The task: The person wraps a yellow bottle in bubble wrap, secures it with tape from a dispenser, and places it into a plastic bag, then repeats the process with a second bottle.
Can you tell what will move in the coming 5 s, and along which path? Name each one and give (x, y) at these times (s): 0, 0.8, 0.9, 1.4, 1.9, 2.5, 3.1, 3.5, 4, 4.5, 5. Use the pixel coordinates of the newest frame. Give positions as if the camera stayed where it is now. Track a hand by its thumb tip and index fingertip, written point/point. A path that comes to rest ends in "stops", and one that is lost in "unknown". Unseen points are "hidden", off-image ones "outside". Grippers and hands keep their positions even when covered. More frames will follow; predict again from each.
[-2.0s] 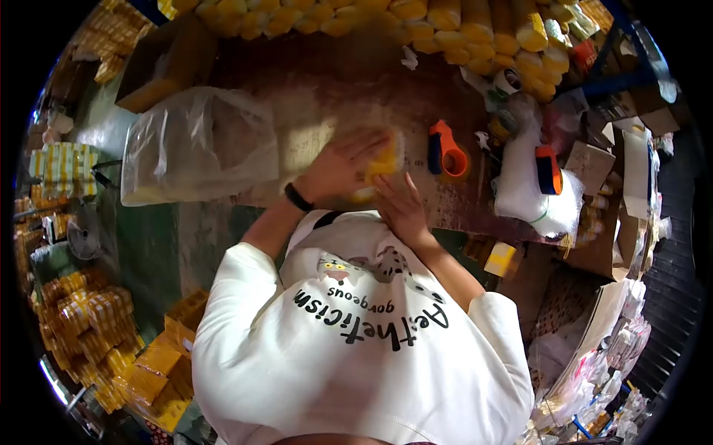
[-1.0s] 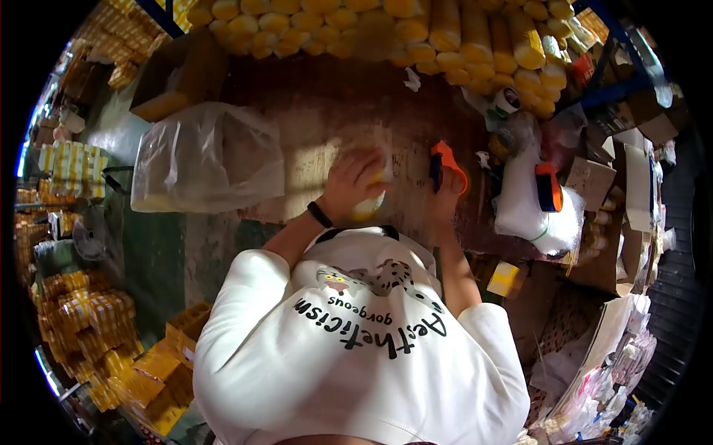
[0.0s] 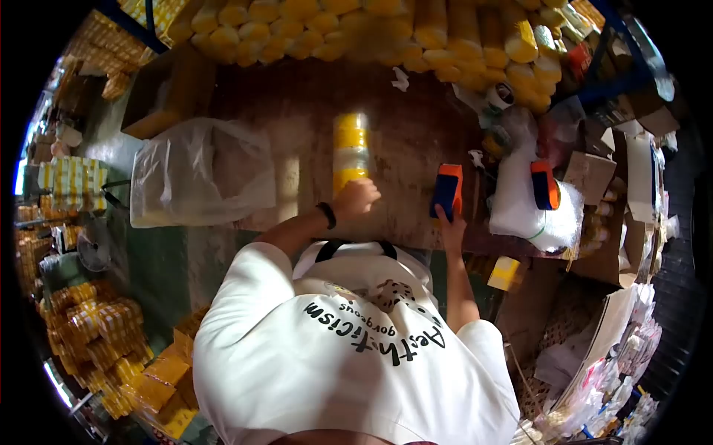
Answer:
bubble-wrapped yellow bottle: (351, 156) (347, 193) (348, 193) (349, 198) (352, 200) (353, 208) (353, 208) (353, 208) (353, 208) (353, 208) (367, 200)
orange and blue tape dispenser: (448, 192) (425, 212) (425, 212) (427, 198) (436, 220) (419, 234) (442, 249) (424, 274) (390, 285) (382, 276) (384, 278)
left hand: (373, 206)/(370, 199) (346, 196)/(339, 172) (348, 212)/(344, 184) (350, 212)/(337, 206) (358, 216)/(352, 186) (415, 211)/(424, 195) (421, 238)/(425, 230) (354, 88)/(352, 96) (344, 147)/(344, 152) (332, 167)/(334, 122) (369, 220)/(346, 177)
right hand: (439, 205)/(445, 209) (356, 219)/(355, 197) (361, 218)/(361, 198) (409, 213)/(425, 207) (418, 246)/(427, 222) (412, 260)/(424, 237) (442, 272)/(450, 252) (441, 298)/(433, 277) (407, 302)/(399, 292) (390, 293)/(385, 287) (395, 290)/(390, 282)

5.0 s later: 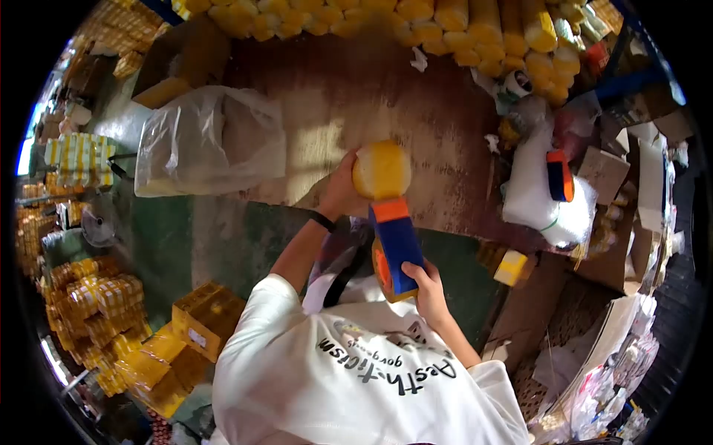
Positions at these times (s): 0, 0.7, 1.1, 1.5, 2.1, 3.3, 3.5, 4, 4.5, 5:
bubble-wrapped yellow bottle: (381, 171) (356, 164) (359, 169) (334, 169) (350, 127) (358, 144) (354, 141) (341, 119) (346, 117) (352, 114)
orange and blue tape dispenser: (396, 248) (368, 237) (362, 237) (344, 220) (349, 183) (372, 210) (367, 195) (350, 145) (336, 178) (343, 151)
left hand: (381, 192)/(360, 147) (341, 182)/(331, 147) (334, 142)/(351, 145) (360, 166)/(365, 161) (371, 120)/(379, 106) (345, 162)/(388, 150) (333, 158)/(380, 127) (341, 118)/(372, 83) (346, 115)/(379, 80) (352, 131)/(365, 84)
right hand: (407, 264)/(401, 257) (366, 248)/(365, 249) (357, 247)/(360, 245) (340, 236)/(353, 229) (344, 197)/(358, 195) (373, 219)/(376, 223) (368, 202)/(371, 209) (348, 150)/(347, 166) (349, 186)/(340, 184) (396, 134)/(377, 135)

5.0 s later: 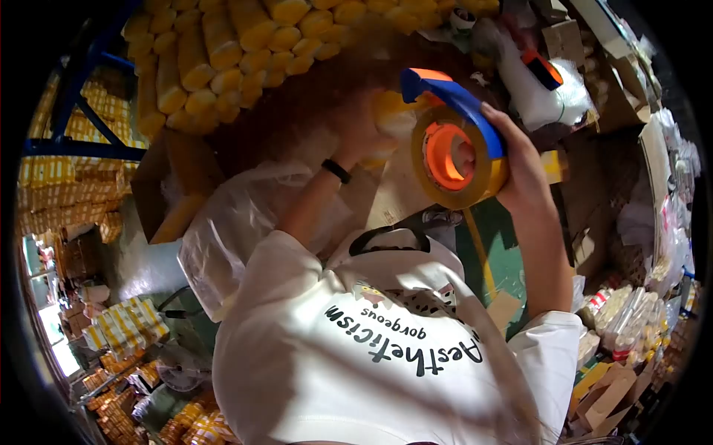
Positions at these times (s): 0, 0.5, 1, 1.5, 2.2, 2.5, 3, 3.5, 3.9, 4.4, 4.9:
bubble-wrapped yellow bottle: (387, 122) (386, 115) (383, 114) (393, 123) (400, 124) (405, 127) (402, 116) (386, 118) (388, 120) (390, 124) (388, 113)
orange and blue tape dispenser: (455, 142) (451, 99) (449, 150) (477, 167) (494, 116) (505, 100) (476, 139) (443, 175) (430, 193) (410, 196) (389, 164)
left hand: (395, 135)/(380, 91) (394, 138)/(379, 107) (390, 136)/(372, 106) (395, 142)/(384, 115) (395, 149)/(400, 130) (397, 152)/(405, 137) (402, 139)/(418, 113) (396, 128)/(391, 116) (388, 127)/(384, 101) (382, 119)/(401, 96) (405, 115)/(406, 85)
right hand: (490, 108)/(469, 117) (481, 49)/(466, 67) (485, 114)/(467, 130) (509, 156)/(494, 178) (534, 84)/(517, 90) (543, 67)/(524, 76) (518, 114)/(501, 125) (475, 171)/(451, 181) (450, 204)/(435, 209) (419, 205)/(413, 207) (394, 170)/(394, 179)

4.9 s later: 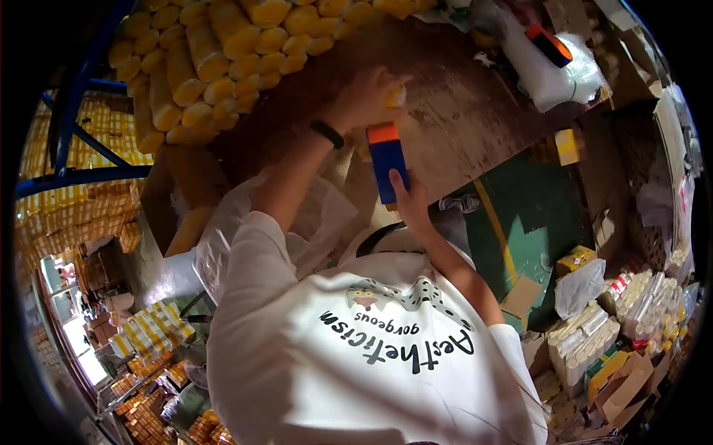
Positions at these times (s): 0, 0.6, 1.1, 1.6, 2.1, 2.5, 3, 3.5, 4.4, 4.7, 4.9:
bubble-wrapped yellow bottle: (382, 109) (361, 111) (359, 128) (367, 141) (369, 142) (367, 142) (398, 144) (396, 159) (423, 169) (425, 167) (427, 175)
orange and blue tape dispenser: (388, 164) (398, 142) (400, 165) (461, 182) (449, 190) (433, 180) (461, 179) (432, 184) (476, 159) (475, 166) (472, 172)
left hand: (401, 109)/(398, 76) (370, 90)/(349, 75) (343, 100)/(331, 101) (342, 107)/(337, 114) (344, 107)/(341, 112) (343, 120)/(340, 102) (401, 170)/(419, 126) (401, 143)/(397, 134) (426, 138)/(419, 130) (429, 131)/(420, 121) (431, 133)/(421, 125)
right hand: (393, 170)/(395, 178) (406, 144)/(420, 151) (407, 170)/(417, 176) (469, 187)/(476, 186) (456, 193)/(461, 192) (436, 182)/(449, 182) (472, 183)/(477, 182) (443, 187)/(453, 182) (444, 163)/(446, 159) (456, 166)/(460, 163) (459, 164)/(460, 159)

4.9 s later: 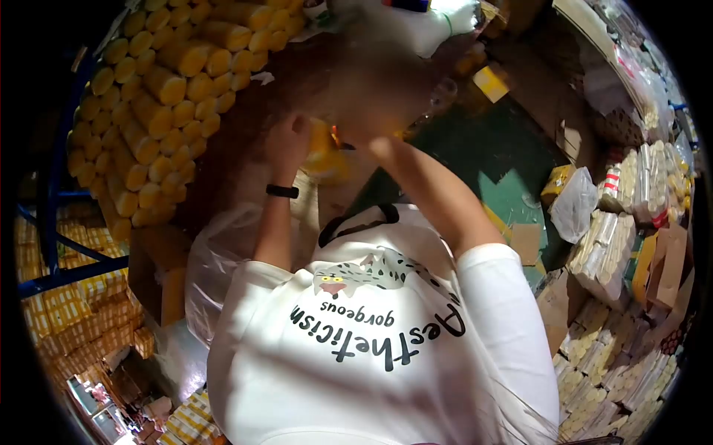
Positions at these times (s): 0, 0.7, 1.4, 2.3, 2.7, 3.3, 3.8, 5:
bubble-wrapped yellow bottle: (322, 154) (329, 159) (321, 151) (306, 160) (308, 156) (305, 158) (318, 160) (328, 165)
orange and blue tape dispenser: (362, 131) (399, 152) (428, 150) (380, 134) (447, 150) (430, 184) (372, 182) (356, 182)
left hand: (305, 117)/(298, 117) (335, 166)/(314, 136) (327, 162)/(321, 125) (303, 170)/(286, 138) (310, 167)/(304, 132) (304, 171)/(306, 131) (315, 176)/(320, 137) (332, 180)/(329, 146)
right hand: (345, 130)/(346, 127) (387, 144)/(390, 128) (419, 144)/(444, 142) (379, 129)/(379, 115) (452, 139)/(463, 150) (433, 177)/(449, 187) (367, 174)/(387, 176) (352, 188)/(359, 181)

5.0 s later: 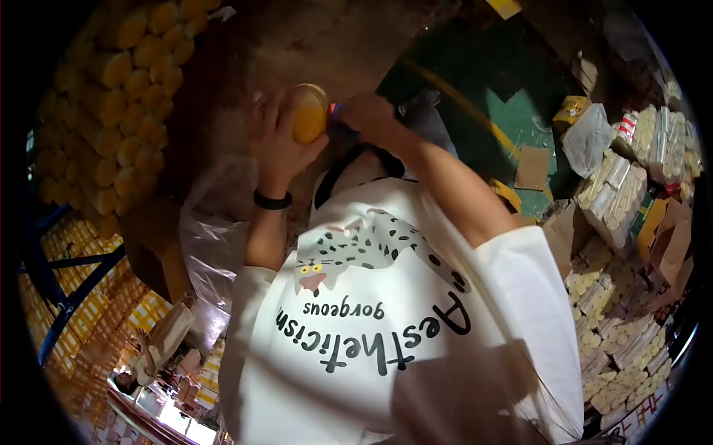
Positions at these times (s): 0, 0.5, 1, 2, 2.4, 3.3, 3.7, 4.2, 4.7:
bubble-wrapped yellow bottle: (308, 113) (247, 93) (243, 89) (276, 87) (253, 90) (256, 95) (258, 92) stops
orange and blue tape dispenser: (349, 119) (367, 17) (354, 26) stops
left hand: (316, 130)/(305, 90) (220, 102)/(206, 74) (214, 87)/(206, 72) (287, 91)/(288, 93) (252, 90)/(259, 80) (280, 93)/(278, 86) (263, 90)/(273, 82) (228, 66)/(223, 67) (229, 66)/(226, 63)
right hand: (343, 126)/(352, 115) (359, 35)/(371, 23) (280, 90)/(277, 72) (297, 88)/(301, 79) (267, 67)/(272, 82) (221, 49)/(218, 56) (198, 35)/(193, 33) (201, 32)/(201, 26) (223, 10)/(221, 4)

